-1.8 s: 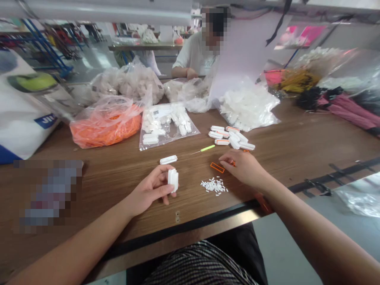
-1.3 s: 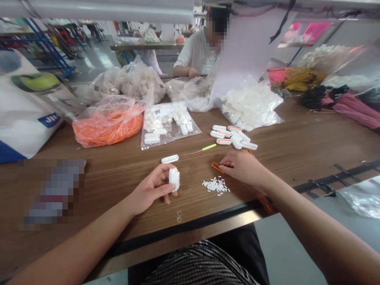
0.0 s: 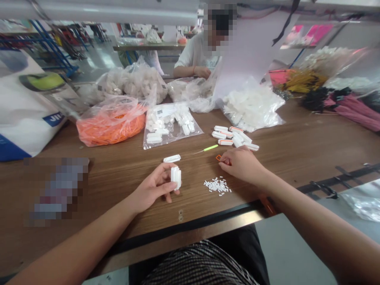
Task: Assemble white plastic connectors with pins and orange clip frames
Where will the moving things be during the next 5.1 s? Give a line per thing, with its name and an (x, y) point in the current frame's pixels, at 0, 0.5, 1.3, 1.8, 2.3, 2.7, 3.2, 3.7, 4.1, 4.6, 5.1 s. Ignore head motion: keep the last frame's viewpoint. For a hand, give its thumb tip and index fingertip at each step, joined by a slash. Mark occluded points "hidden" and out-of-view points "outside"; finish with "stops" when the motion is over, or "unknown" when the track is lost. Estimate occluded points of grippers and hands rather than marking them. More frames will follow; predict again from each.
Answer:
white plastic connector: (176, 178) (179, 181) (183, 184) (184, 186) (184, 186) (184, 187) (183, 187) (183, 188) (182, 187) stops
orange clip frame: (221, 159) (219, 159) (188, 182) (188, 186) (188, 186) (187, 186) (187, 185) (185, 187) (184, 186) (181, 182) (182, 183)
left hand: (176, 183)/(177, 169) (179, 187)/(182, 170) (187, 193)/(185, 177) (186, 192)/(185, 177) (187, 193)/(186, 178) (189, 195)/(187, 179) (187, 194)/(186, 179) (187, 195)/(189, 179) (183, 192)/(187, 172) (181, 186)/(185, 170) (182, 187)/(185, 171)
right hand: (225, 161)/(227, 167) (225, 159)/(229, 167) (189, 187)/(192, 196) (190, 184)/(191, 194) (189, 184)/(189, 189) (189, 184)/(189, 187) (189, 186)/(187, 184) (190, 188)/(187, 188) (190, 188)/(181, 182) (189, 194)/(185, 193) (189, 193)/(186, 196)

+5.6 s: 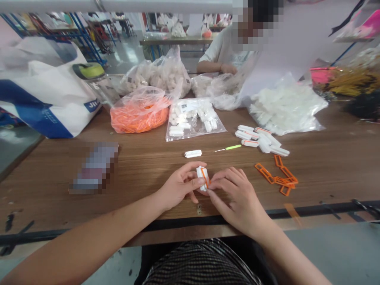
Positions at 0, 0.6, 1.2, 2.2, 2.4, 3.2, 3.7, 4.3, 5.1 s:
right hand: (211, 188)/(209, 192) (212, 189)/(207, 191) (215, 189)/(209, 190) (213, 182)/(211, 186) (210, 183)/(210, 187) (213, 180)/(211, 185) (211, 180)/(209, 185) (210, 178)/(210, 183) (209, 185)/(207, 183)

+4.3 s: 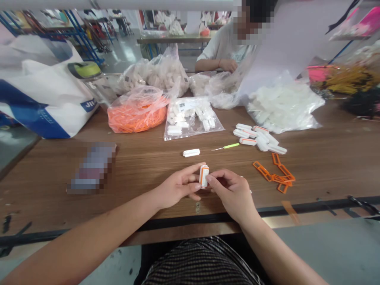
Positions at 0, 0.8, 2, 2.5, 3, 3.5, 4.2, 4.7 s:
left hand: (202, 186)/(207, 164) (201, 185)/(205, 162) (203, 188)/(212, 168) (203, 181)/(212, 172) (201, 177)/(211, 174) (200, 178)/(209, 169) (201, 177)/(206, 169) (201, 177)/(203, 170)
right hand: (208, 177)/(208, 182) (207, 183)/(205, 182) (210, 175)/(209, 178) (209, 178)/(207, 180) (204, 184)/(205, 174) (205, 179)/(208, 166) (204, 182)/(202, 169) (202, 183)/(194, 174)

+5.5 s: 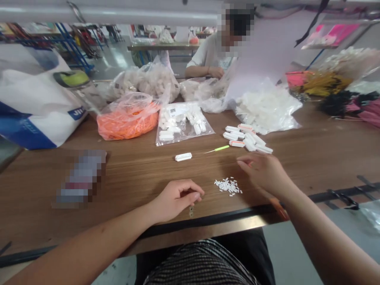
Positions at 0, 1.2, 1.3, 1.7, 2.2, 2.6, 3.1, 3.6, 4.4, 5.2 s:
white plastic connector shell: (183, 157) (183, 157) (183, 157) (183, 157) (183, 157) (183, 157) (179, 159) (174, 162) (174, 167) (183, 164)
white perforated connector block: hidden hidden hidden hidden hidden hidden (195, 177) (181, 183) (190, 189) (191, 189)
white plastic connector shell: hidden hidden hidden hidden hidden hidden hidden (202, 166) (195, 151) (195, 151)
white plastic connector shell: hidden hidden hidden hidden hidden hidden hidden (204, 161) (199, 142) (199, 142)
left hand: (199, 194)/(203, 195) (200, 198)/(204, 201) (200, 198)/(204, 201) (200, 198)/(203, 202) (200, 197)/(203, 201) (200, 195)/(202, 199) (178, 166)/(180, 163) (182, 189)/(187, 177) (167, 169)/(183, 168) (178, 172)/(184, 169)

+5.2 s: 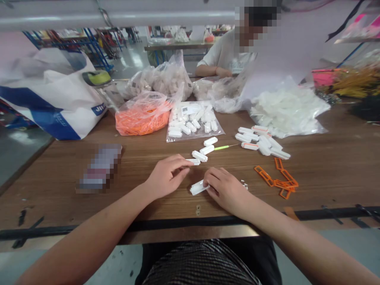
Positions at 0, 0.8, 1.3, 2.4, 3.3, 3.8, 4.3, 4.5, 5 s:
white perforated connector block: (199, 188) (200, 175) (201, 176) (202, 180) (202, 179) (199, 180) stops
left hand: (188, 169)/(194, 167) (196, 177)/(200, 177) (197, 181)/(202, 175) (191, 178)/(196, 180) (187, 167)/(190, 171) (191, 167)/(192, 166) (189, 163)/(190, 156) (191, 173)/(191, 171) (194, 182)/(198, 177)
right hand: (210, 183)/(206, 189) (207, 179)/(203, 172) (209, 180)/(204, 173) (209, 181)/(205, 179) (211, 178)/(205, 177) (206, 179)/(202, 179) (210, 177)/(205, 169) (240, 170)/(237, 176) (246, 179)/(244, 185)

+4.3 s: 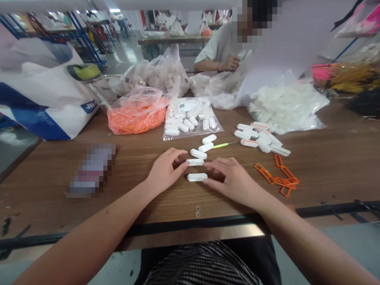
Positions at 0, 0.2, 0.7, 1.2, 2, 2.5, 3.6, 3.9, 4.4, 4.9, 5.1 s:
white perforated connector block: (197, 177) (198, 176) (197, 177) (201, 181) (198, 184) (198, 185) (201, 181) stops
left hand: (187, 162)/(188, 155) (190, 173)/(190, 170) (193, 182)/(197, 176) (196, 186)/(200, 181) (199, 188)/(200, 184) (198, 188)/(198, 186) (195, 185)/(197, 181) stops
right hand: (209, 176)/(204, 169) (240, 169)/(237, 174) (246, 178)/(244, 183) (245, 174)/(244, 180) (202, 179)/(203, 185) (199, 181)/(201, 186) (247, 180)/(244, 186) (250, 180)/(250, 186) (250, 175)/(247, 179) (249, 181)/(250, 186) (250, 181)/(248, 184)

